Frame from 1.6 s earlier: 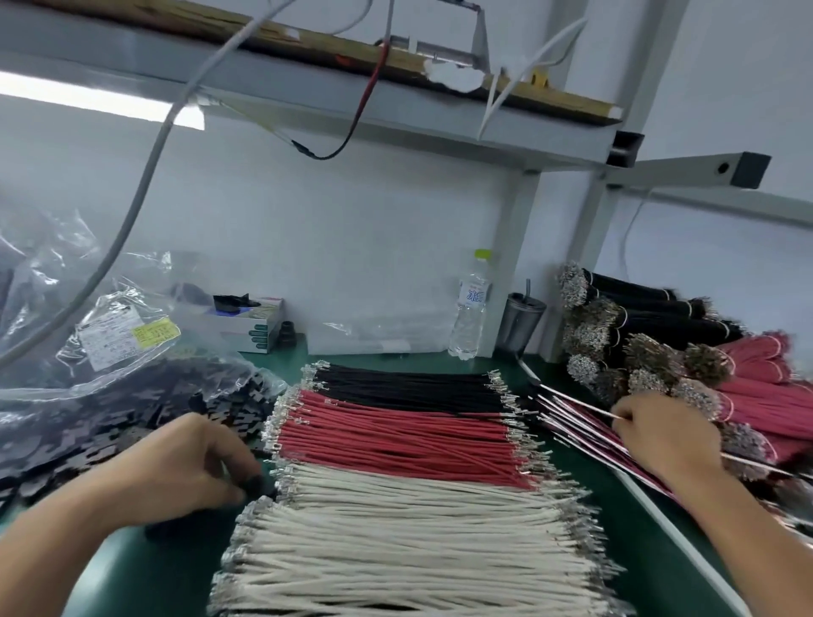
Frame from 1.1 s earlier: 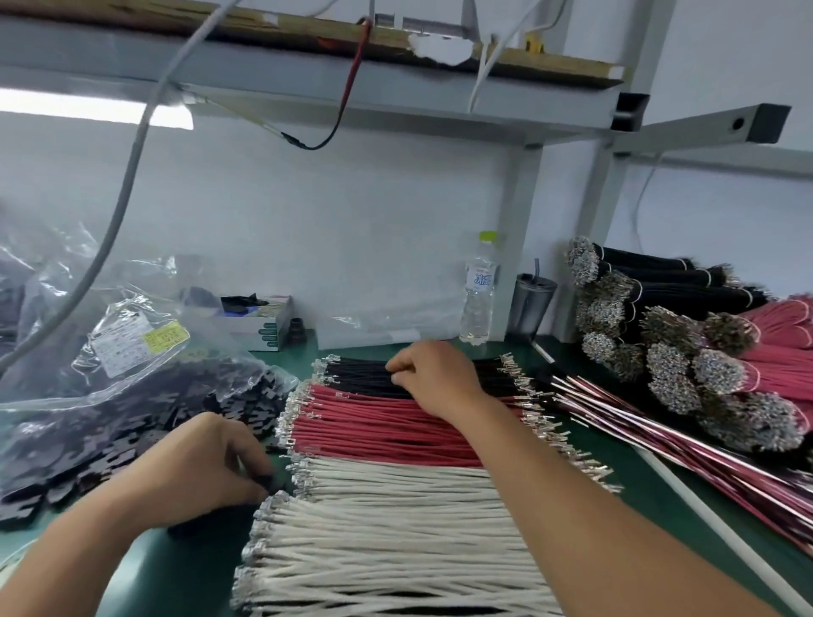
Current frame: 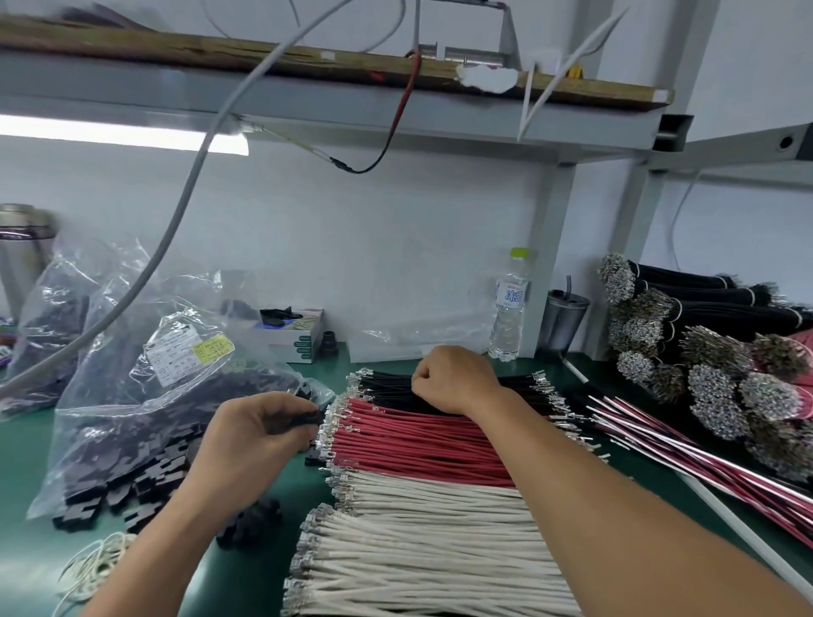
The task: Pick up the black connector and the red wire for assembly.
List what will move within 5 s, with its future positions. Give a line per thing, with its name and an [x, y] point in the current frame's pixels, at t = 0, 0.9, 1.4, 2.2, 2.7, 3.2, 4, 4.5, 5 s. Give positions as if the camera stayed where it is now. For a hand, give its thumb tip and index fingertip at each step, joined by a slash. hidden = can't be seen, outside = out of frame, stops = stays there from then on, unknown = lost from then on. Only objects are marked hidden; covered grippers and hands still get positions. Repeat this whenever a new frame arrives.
black connector: [300, 419] [301, 418] [330, 428] [354, 443] [352, 440] [332, 401] [348, 408] [357, 425] [359, 430]
black wire: hidden [407, 328] [396, 419] [391, 440] [388, 437] [435, 372] [408, 410] [397, 411] hidden
left hand: [315, 434]/[321, 416] [320, 426]/[330, 407] [351, 440]/[358, 418] [374, 459]/[376, 436] [372, 452]/[376, 433] [341, 409]/[334, 396] [340, 413]/[351, 405] [360, 432]/[361, 415] [351, 431]/[366, 428]
right hand: [428, 384]/[418, 391] [437, 337]/[407, 323] [408, 416]/[405, 408] [395, 435]/[389, 433] [388, 431]/[392, 433] [373, 414]/[372, 413] [396, 432]/[389, 430] [401, 428]/[398, 437] [401, 430]/[402, 441]

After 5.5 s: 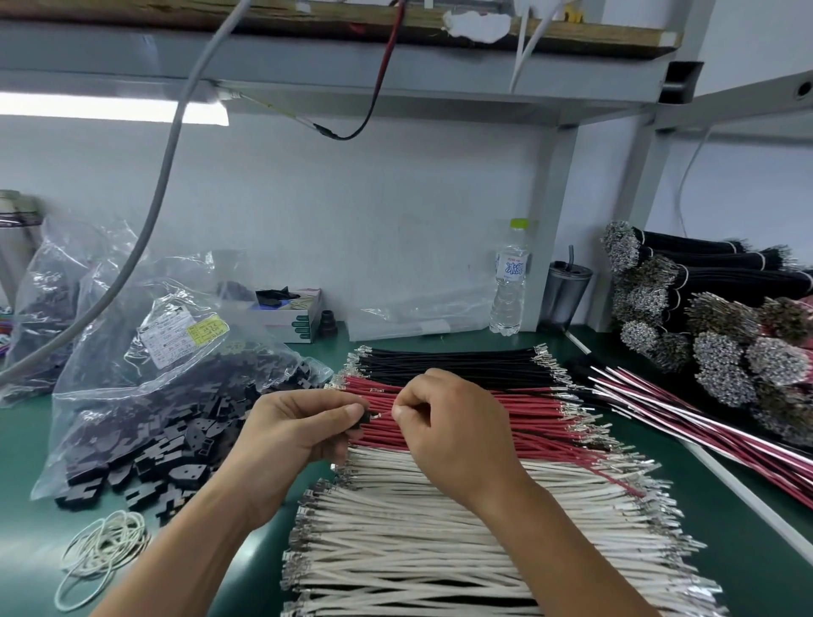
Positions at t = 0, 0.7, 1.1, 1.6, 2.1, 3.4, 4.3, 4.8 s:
black connector: [362, 416] [351, 415] [348, 413] [346, 406] [344, 399] [346, 415] hidden hidden
red wire: [391, 415] [385, 419] [524, 431] hidden hidden hidden hidden hidden
white wire: hidden hidden hidden [375, 441] [394, 409] [378, 416] [665, 325] hidden
left hand: [358, 419]/[365, 411] [367, 429]/[364, 414] [366, 424]/[365, 411] [358, 416]/[355, 403] [352, 413]/[353, 395] [365, 432]/[364, 411] [293, 398]/[301, 384] [299, 418]/[310, 403]
right hand: [398, 403]/[395, 416] [386, 410]/[391, 418] [372, 442]/[382, 426] [385, 433]/[384, 445] [409, 400]/[408, 414] [389, 406]/[392, 415] [676, 333]/[661, 331] [548, 352]/[536, 351]

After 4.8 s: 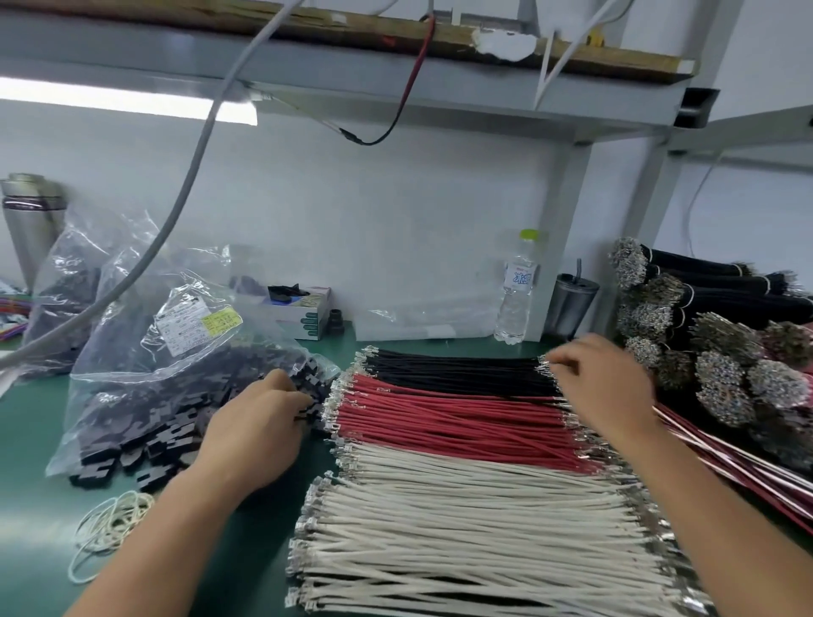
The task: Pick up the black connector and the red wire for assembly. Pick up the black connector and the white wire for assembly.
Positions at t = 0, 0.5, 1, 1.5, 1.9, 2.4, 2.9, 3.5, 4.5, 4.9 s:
black connector: hidden [306, 418] [299, 418] [289, 390] [333, 376] [367, 386] [358, 395] [367, 403] [369, 410] [342, 373]
black wire: hidden hidden [415, 337] [441, 253] [408, 376] [416, 389] [404, 394] [415, 398] [397, 413] [483, 389]
left hand: [306, 412]/[317, 398] [309, 421]/[315, 415] [305, 414]/[300, 416] [312, 390]/[300, 384] [334, 378]/[337, 369] [354, 399]/[367, 378] [365, 412]/[369, 394] [369, 416]/[380, 399] [376, 422]/[387, 411] [345, 380]/[345, 367]
right hand: [553, 362]/[542, 359] [417, 371]/[405, 356] [428, 332]/[421, 331] [458, 255]/[444, 250] [421, 370]/[425, 367] [433, 371]/[425, 362] [414, 389]/[411, 390] [420, 395]/[418, 392] [392, 407]/[399, 412] [389, 407]/[384, 403]

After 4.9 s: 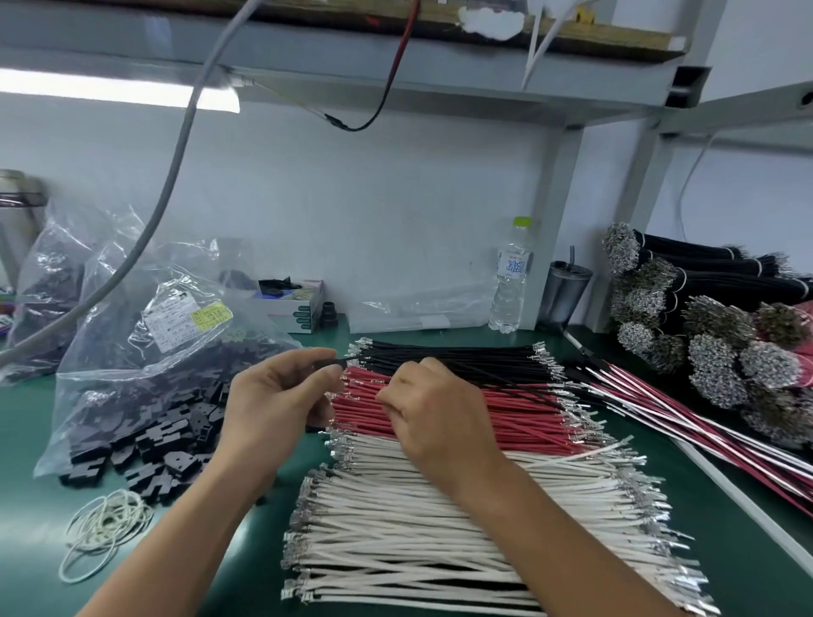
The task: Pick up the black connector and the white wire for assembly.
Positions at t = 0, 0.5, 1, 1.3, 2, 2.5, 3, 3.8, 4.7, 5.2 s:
black connector: [334, 365] [331, 362] [356, 384] [357, 390] [374, 404] [371, 404] [368, 398] [351, 381] [346, 382] [351, 390]
black wire: [476, 378] [430, 350] [402, 377] hidden hidden hidden hidden hidden hidden hidden
red wire: hidden [386, 384] [393, 389] [391, 393] [400, 406] [393, 407] [394, 404] [413, 394] hidden hidden
left hand: [337, 372]/[337, 359] [332, 370]/[333, 355] [347, 388]/[365, 380] [349, 392]/[368, 383] [364, 412]/[380, 397] [369, 409]/[383, 399] [383, 413]/[390, 395] [367, 391]/[368, 384] [359, 401]/[361, 378] [364, 412]/[369, 389]
right hand: [383, 398]/[378, 394] [387, 378]/[377, 379] [397, 387]/[392, 392] [396, 389]/[391, 397] [402, 395]/[407, 415] [396, 397]/[396, 416] [394, 401]/[400, 407] [389, 400]/[401, 392] [397, 401]/[398, 403] [400, 398]/[400, 410]

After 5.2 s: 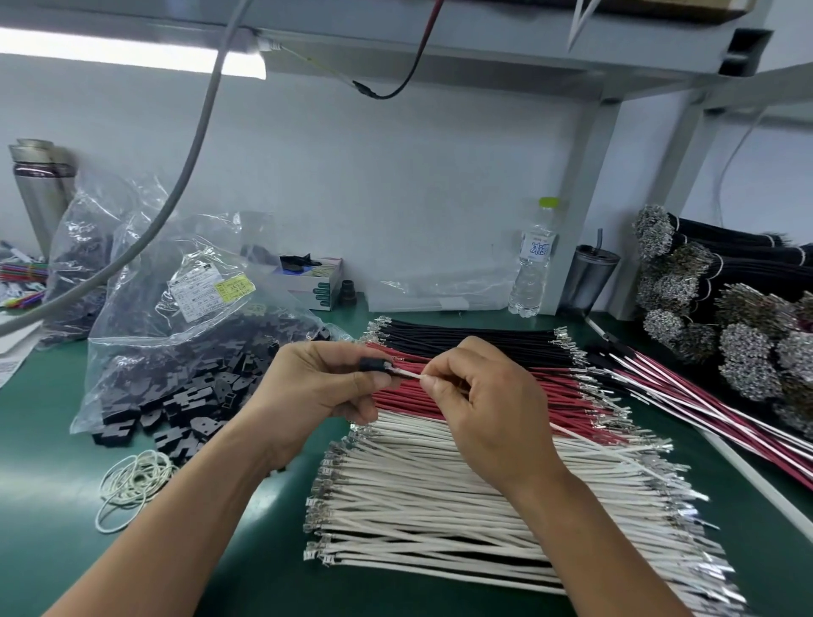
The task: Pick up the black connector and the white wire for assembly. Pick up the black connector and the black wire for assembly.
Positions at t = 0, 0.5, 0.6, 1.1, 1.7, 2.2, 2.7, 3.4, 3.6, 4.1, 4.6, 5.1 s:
black connector: [373, 365] [376, 375] [375, 376] [380, 381] [514, 111] [601, 345] [605, 351] [605, 351] hidden hidden hidden hidden
white wire: [415, 375] [418, 373] [417, 374] [408, 387] [619, 205] [672, 381] hidden hidden hidden hidden hidden hidden
black wire: hidden hidden hidden hidden hidden hidden hidden hidden hidden [467, 367] [467, 367] [447, 293]
left hand: [388, 386]/[392, 365] [392, 390]/[396, 380] [395, 393]/[398, 385] [401, 396]/[405, 383] [368, 342]/[366, 318] [327, 385]/[326, 380] [321, 390]/[319, 375] [320, 386]/[318, 375] [321, 387]/[319, 375] [312, 375]/[315, 360] [307, 373]/[321, 354] [295, 375]/[302, 380]
right hand: [424, 374]/[423, 386] [428, 366]/[432, 374] [427, 371]/[426, 378] [412, 384]/[417, 391] [619, 220]/[610, 217] [696, 395]/[674, 384] [682, 399]/[691, 377] [639, 375]/[633, 393] [605, 351]/[601, 352] [606, 352]/[608, 377] [430, 343]/[427, 340] [467, 290]/[450, 290]

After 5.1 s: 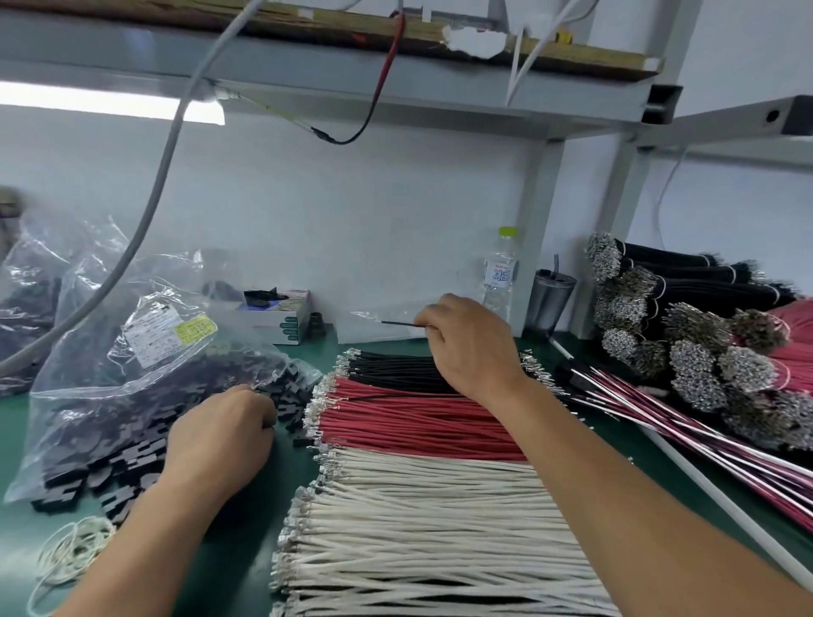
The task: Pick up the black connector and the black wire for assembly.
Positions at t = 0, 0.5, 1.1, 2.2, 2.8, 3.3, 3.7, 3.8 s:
black connector: [269, 422] [322, 387] [340, 403] [352, 419] [339, 414] [347, 413] [326, 383] [326, 385]
black wire: [413, 324] [403, 392] [396, 400] [395, 397] [386, 415] [381, 412] [460, 391] [463, 397]
left hand: [261, 416]/[269, 421] [317, 395]/[316, 369] [346, 423]/[347, 403] [360, 439]/[362, 413] [349, 432]/[353, 410] [358, 430]/[359, 405] [332, 392]/[329, 378] [331, 394]/[327, 383]
right hand: [432, 321]/[416, 322] [412, 392]/[407, 375] [402, 399]/[391, 393] [400, 396]/[387, 390] [388, 411]/[376, 406] [380, 407]/[377, 408] [368, 408]/[371, 406] [351, 417]/[352, 408]

